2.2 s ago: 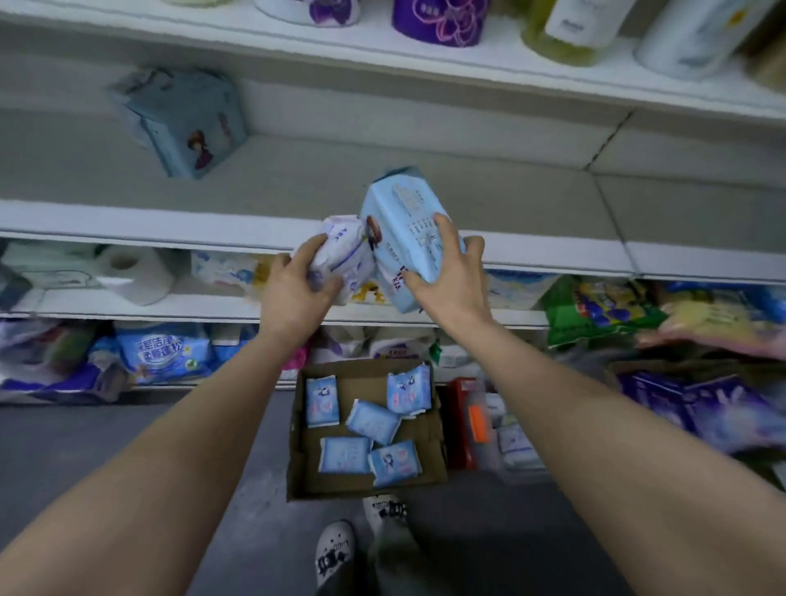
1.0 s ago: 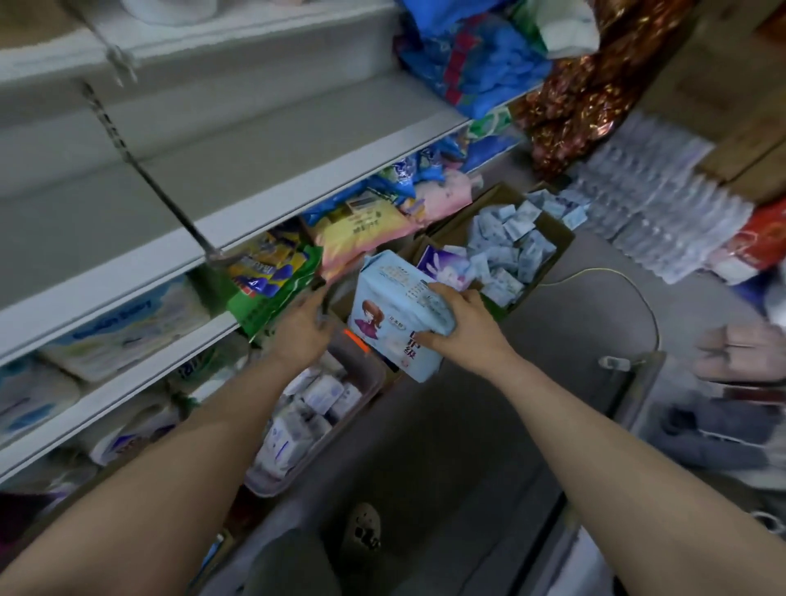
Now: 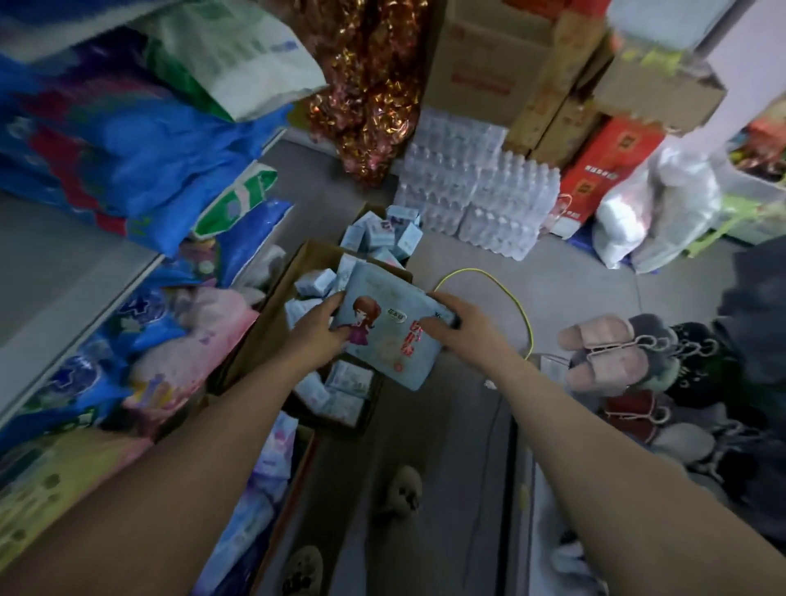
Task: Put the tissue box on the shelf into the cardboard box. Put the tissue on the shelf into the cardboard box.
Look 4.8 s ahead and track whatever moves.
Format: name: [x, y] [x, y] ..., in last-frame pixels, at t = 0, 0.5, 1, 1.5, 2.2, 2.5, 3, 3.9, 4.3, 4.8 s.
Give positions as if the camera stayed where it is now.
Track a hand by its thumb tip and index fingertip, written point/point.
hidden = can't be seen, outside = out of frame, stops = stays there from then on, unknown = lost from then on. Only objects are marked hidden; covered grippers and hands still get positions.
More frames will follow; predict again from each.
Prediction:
light blue tissue box with cartoon girl: [391, 324] [448, 218] [430, 184] [409, 187] [392, 201] [393, 194] [393, 194] hidden hidden hidden
left hand: [357, 328]/[352, 292] [421, 221]/[413, 207] [409, 189]/[401, 183] [396, 190]/[387, 183] [381, 205]/[376, 200] [386, 198]/[383, 192] [402, 151]/[400, 145] [418, 179]/[403, 164] [398, 348]/[371, 342] outside
right hand: [417, 322]/[422, 301] [465, 203]/[466, 207] [444, 176]/[444, 175] [420, 184]/[423, 185] [400, 203]/[402, 197] [403, 196]/[403, 191] [418, 158]/[412, 150] [430, 152]/[408, 143] [395, 292]/[357, 288] outside

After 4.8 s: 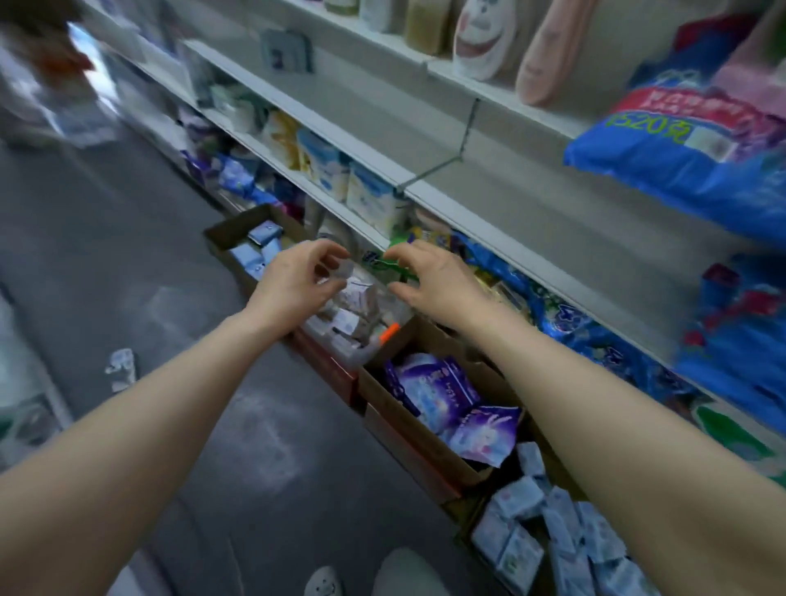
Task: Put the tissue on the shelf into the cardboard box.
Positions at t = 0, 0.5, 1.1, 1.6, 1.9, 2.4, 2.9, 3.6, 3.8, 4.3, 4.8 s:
small white and purple tissue pack: hidden hidden hidden hidden [267, 36] [267, 36] [267, 36] [264, 41] [246, 43] [235, 62] [245, 130]
light blue tissue box with cartoon girl: [286, 50] [286, 50] [286, 50] [286, 50] [286, 50] [286, 50] [286, 54] [290, 66] [277, 72] [259, 93] [256, 165]
left hand: [345, 283]/[344, 260] [232, 175]/[230, 155] [133, 82]/[130, 67] [138, 37]/[140, 24] [170, 33]/[173, 24] [221, 45]/[228, 38] [248, 51]/[256, 35] [258, 46]/[266, 39] [239, 47]/[248, 39] [231, 61]/[242, 54] [246, 125]/[261, 122]
right hand: [389, 287]/[387, 258] [274, 162]/[265, 144] [173, 80]/[168, 68] [171, 46]/[170, 35] [195, 43]/[196, 33] [250, 46]/[259, 31] [259, 40]/[269, 39] [265, 52]/[281, 42] [250, 53]/[269, 55] [230, 71]/[253, 67] [225, 137]/[249, 137]

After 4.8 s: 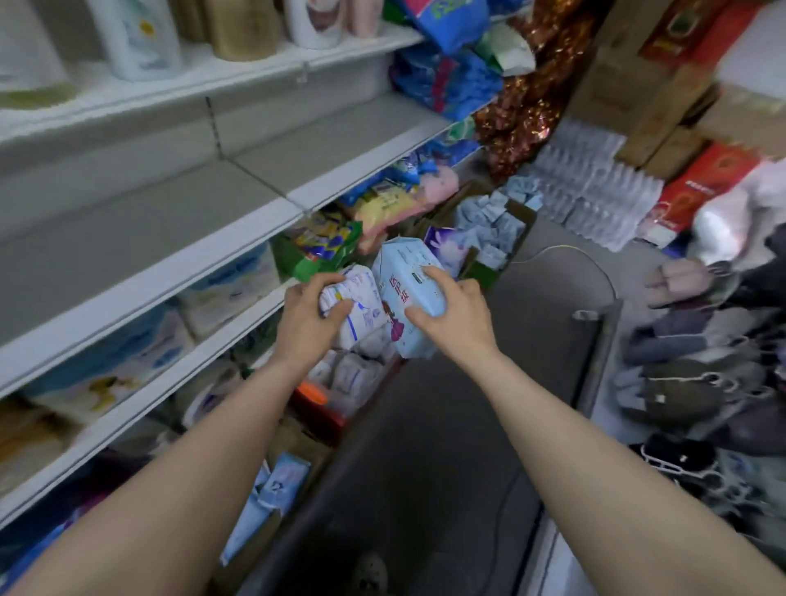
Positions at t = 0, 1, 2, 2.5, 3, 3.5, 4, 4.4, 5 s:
small white and purple tissue pack: [355, 306] [451, 211] hidden hidden hidden hidden hidden hidden hidden
light blue tissue box with cartoon girl: [409, 295] [480, 213] [500, 187] [592, 159] [576, 144] [553, 155] [530, 181] [521, 191] [518, 189]
left hand: [348, 304]/[344, 280] [449, 204]/[443, 194] [485, 182]/[481, 171] [583, 145]/[571, 146] [569, 131]/[563, 131] [549, 141]/[542, 143] [526, 170]/[519, 170] [520, 180]/[516, 178] [524, 172]/[520, 170]
right hand: [410, 308]/[425, 267] [488, 206]/[492, 186] [525, 166]/[521, 157] [617, 137]/[614, 137] [598, 126]/[596, 127] [569, 138]/[566, 141] [541, 167]/[540, 168] [532, 185]/[529, 184] [535, 177]/[531, 177]

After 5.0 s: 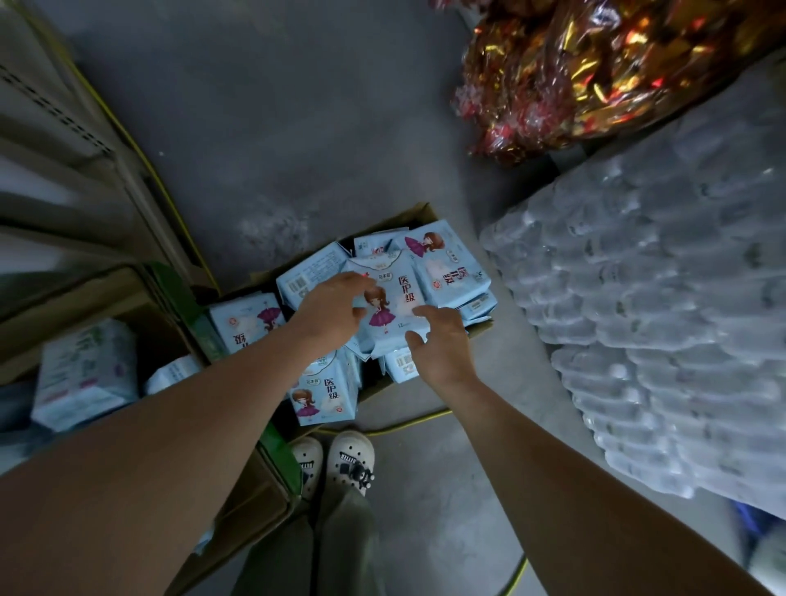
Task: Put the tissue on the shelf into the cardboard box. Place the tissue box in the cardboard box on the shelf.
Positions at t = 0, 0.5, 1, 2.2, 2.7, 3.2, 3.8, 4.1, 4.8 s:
light blue tissue box with cartoon girl: [443, 262] [443, 262] [443, 262] [443, 262] [443, 262] [443, 262] [445, 276] [435, 275] [422, 290]
light blue tissue box with cartoon girl: [387, 301] [387, 301] [387, 301] [387, 301] [387, 301] [387, 301] [392, 300] [372, 301] [365, 337]
left hand: [362, 304]/[371, 276] [244, 388]/[254, 298] unknown
right hand: [410, 333]/[415, 310] [378, 391]/[355, 313] unknown

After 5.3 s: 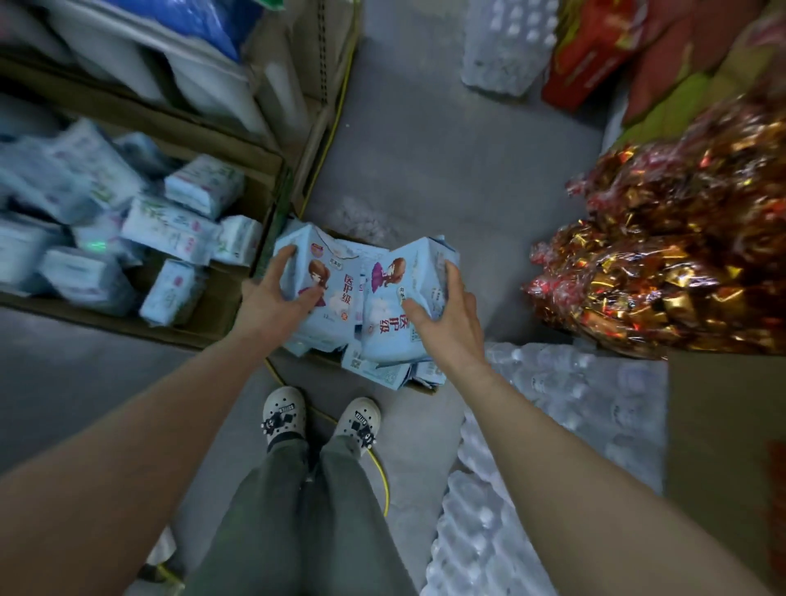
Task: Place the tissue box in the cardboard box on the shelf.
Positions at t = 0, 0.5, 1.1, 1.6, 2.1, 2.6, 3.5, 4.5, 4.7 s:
light blue tissue box with cartoon girl: [405, 300] [228, 212] hidden hidden hidden hidden hidden hidden hidden
light blue tissue box with cartoon girl: [322, 286] outside hidden hidden hidden hidden hidden hidden hidden
left hand: [317, 284]/[290, 246] outside unknown
right hand: [409, 296]/[449, 257] [179, 237]/[185, 85] unknown

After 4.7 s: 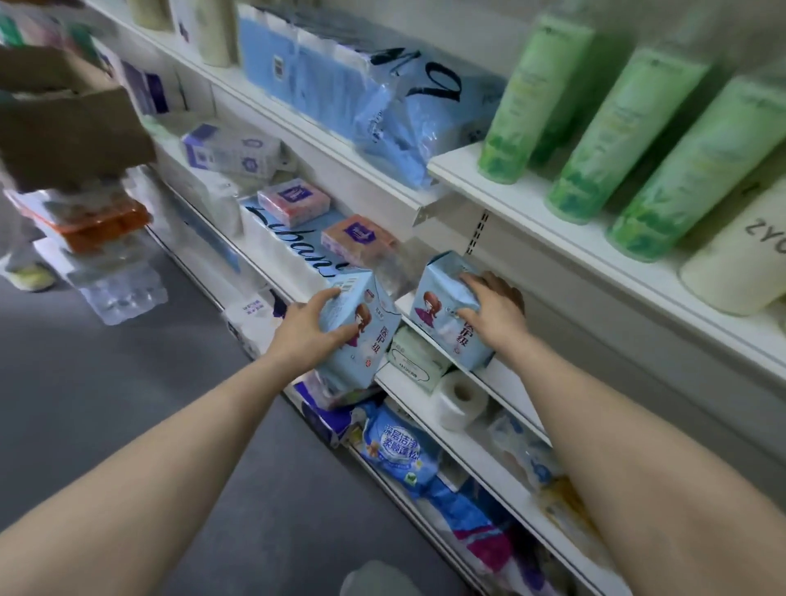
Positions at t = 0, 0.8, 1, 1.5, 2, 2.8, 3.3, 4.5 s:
light blue tissue box with cartoon girl: [360, 329] [476, 404] [505, 387] [543, 416] [644, 427] [643, 442] [669, 466] hidden
left hand: [359, 324]/[339, 289] [436, 413]/[499, 368] [485, 349]/[471, 307] [505, 410]/[506, 363] [588, 422]/[599, 383] [586, 434]/[597, 389] outside unknown
right hand: [457, 311]/[461, 279] [513, 373]/[487, 397] [546, 397]/[534, 396] [562, 458]/[587, 425] [654, 466]/[693, 443] [673, 505]/[721, 459] outside unknown

